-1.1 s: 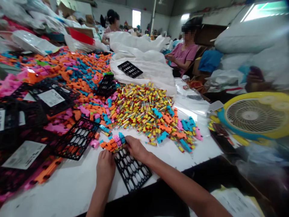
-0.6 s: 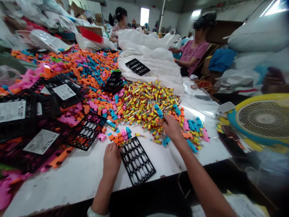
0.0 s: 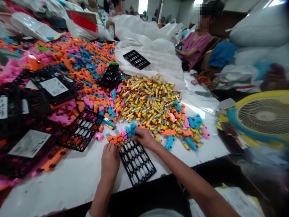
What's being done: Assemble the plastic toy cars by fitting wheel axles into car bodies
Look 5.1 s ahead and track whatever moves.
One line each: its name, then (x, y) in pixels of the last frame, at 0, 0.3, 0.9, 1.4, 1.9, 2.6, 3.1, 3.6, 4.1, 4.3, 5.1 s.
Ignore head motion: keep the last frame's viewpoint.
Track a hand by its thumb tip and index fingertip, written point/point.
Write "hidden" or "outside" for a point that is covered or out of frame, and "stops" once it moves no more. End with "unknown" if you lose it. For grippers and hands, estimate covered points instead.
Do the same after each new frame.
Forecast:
orange toy car: (143, 128) (142, 129) (147, 127) (136, 128) stops
pink toy car: (186, 122) (186, 122) (186, 122) (186, 122) (186, 122) (158, 116) (131, 143) (121, 148) stops
blue toy car: (170, 142) (170, 142) (170, 142) (170, 142) (170, 142) (170, 142) (170, 142) (170, 142) (163, 134) (151, 146) (126, 145)
left hand: (120, 146)/(120, 146) (119, 146)/(119, 146) (119, 146)/(119, 146) (119, 146)/(119, 147) (120, 145)/(119, 145) (120, 146)/(119, 147) (119, 147)/(120, 148) (117, 148)/(118, 147) (120, 154)/(118, 149) (126, 156)/(123, 155) (125, 154)/(123, 153)
right hand: (131, 139)/(133, 139) (149, 133)/(146, 130) (142, 136)/(143, 134) (134, 137)/(132, 137) (189, 125)/(189, 128) (156, 128)/(160, 121) (124, 154)/(126, 152) (146, 145)/(141, 140) (166, 134)/(163, 133) (139, 149)/(138, 148) (178, 135)/(172, 134)

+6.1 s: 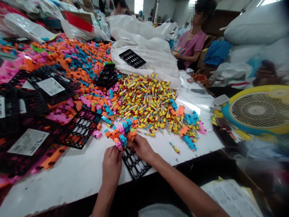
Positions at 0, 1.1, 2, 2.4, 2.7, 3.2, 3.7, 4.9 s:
orange toy car: hidden (137, 133) (131, 134) (131, 134) (131, 134) (131, 134) (131, 134) hidden
blue toy car: (173, 104) (173, 104) (168, 111) (143, 126) (133, 132) (134, 132) (134, 132) hidden
orange toy car: (181, 111) (181, 111) (181, 111) (181, 111) (181, 111) (181, 111) (147, 129) (136, 129)
pink toy car: (202, 127) (202, 127) (202, 127) (202, 127) (202, 127) (202, 127) (202, 127) (194, 122)
right hand: (129, 145)/(128, 142) (134, 141)/(133, 141) (160, 118)/(161, 118) (137, 137)/(136, 138) (133, 141)/(130, 139) (181, 115)/(181, 115) (139, 136)/(139, 135) (192, 120)/(192, 119)

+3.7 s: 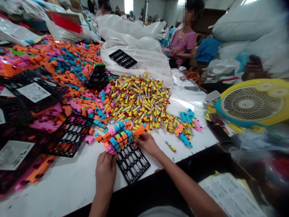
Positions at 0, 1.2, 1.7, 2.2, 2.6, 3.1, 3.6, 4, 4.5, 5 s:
orange toy car: (140, 131) (130, 131) (130, 131) (130, 131) (130, 131) (130, 131) hidden hidden hidden hidden
blue toy car: hidden (167, 114) (167, 114) (167, 114) (167, 114) (167, 114) (170, 117) (127, 156) (113, 162) (113, 162)
orange toy car: (179, 129) (179, 129) (179, 129) (179, 129) (179, 129) (179, 129) (179, 129) (179, 129) (179, 129) (156, 132)
pink toy car: (197, 125) (190, 120) (182, 118) (178, 118) (183, 124) stops
yellow axle stick with red tip: (171, 146) (171, 146) (171, 146) (171, 146) (161, 158) hidden hidden hidden hidden hidden
right hand: (133, 139)/(134, 138) (187, 118)/(187, 117) (182, 117)/(182, 115) (181, 117)/(181, 115) (161, 159)/(161, 150) (170, 123)/(167, 123) (166, 126)/(168, 127) (122, 164)/(121, 161) (131, 155)/(128, 152) (164, 127)/(161, 127)

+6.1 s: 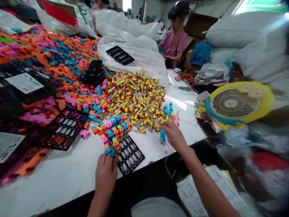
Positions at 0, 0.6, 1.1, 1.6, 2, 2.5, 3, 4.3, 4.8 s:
blue toy car: (163, 136) (134, 138) (131, 137) (120, 142) stops
pink toy car: (176, 120) (176, 120) (176, 120) (176, 120) (175, 120) (154, 128) (126, 139) stops
blue toy car: (171, 108) (171, 108) (171, 108) (171, 108) (171, 108) (171, 108) (171, 108) (134, 129) (129, 133)
right hand: (163, 131)/(155, 129) (128, 149)/(126, 147) (125, 149)/(124, 149) (128, 146)/(125, 144) (182, 118)/(177, 115) (143, 136)/(142, 135) (123, 148)/(122, 149) (129, 142)/(128, 141) (151, 126)/(149, 124)

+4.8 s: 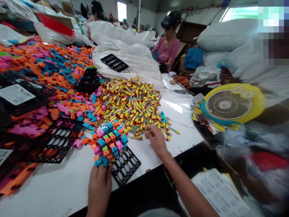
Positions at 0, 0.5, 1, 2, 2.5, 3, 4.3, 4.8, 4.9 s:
black plastic grid rack: (123, 164) (123, 164) (123, 164) (127, 179) (182, 136) (186, 124) (185, 129) stops
empty black plastic grid rack: (55, 140) (55, 140) (55, 140) (55, 140) (55, 140) (55, 140) (39, 95) hidden hidden
blue toy car: (163, 118) (150, 122) (135, 136) hidden hidden hidden hidden hidden hidden
right hand: (148, 132)/(146, 130) (148, 131)/(151, 131) (130, 147)/(131, 146) (131, 178)/(128, 164) (189, 131)/(189, 126) (193, 122)/(195, 120) (147, 139)/(151, 129) (147, 138)/(151, 127) (145, 140)/(148, 128)

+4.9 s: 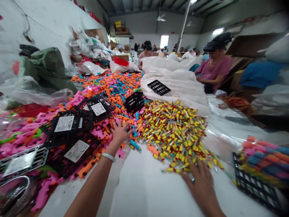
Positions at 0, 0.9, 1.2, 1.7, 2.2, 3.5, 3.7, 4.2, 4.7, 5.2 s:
blue toy car: hidden (149, 162) (149, 162) (149, 162) (149, 162) (150, 160) (146, 160) (141, 182) (150, 189) (150, 194)
small bunch of yellow axle sticks: hidden hidden hidden hidden (179, 158) hidden hidden (164, 189) (166, 190) (165, 199)
left hand: (133, 130)/(129, 124) (133, 158)/(135, 149) (130, 172)/(127, 158) (123, 179)/(118, 166) (145, 172)/(144, 166) (148, 164)/(147, 160) (146, 164)/(144, 162) (147, 188)/(145, 184) (151, 194)/(145, 178) (151, 200)/(151, 194)
right hand: (185, 172)/(189, 158) (183, 171)/(187, 157) (182, 169)/(185, 156) (170, 182)/(169, 181) (175, 159)/(175, 158) (161, 164)/(160, 162) (160, 164)/(161, 163) (159, 190)/(158, 190) (157, 189)/(158, 192) (159, 199)/(153, 192)

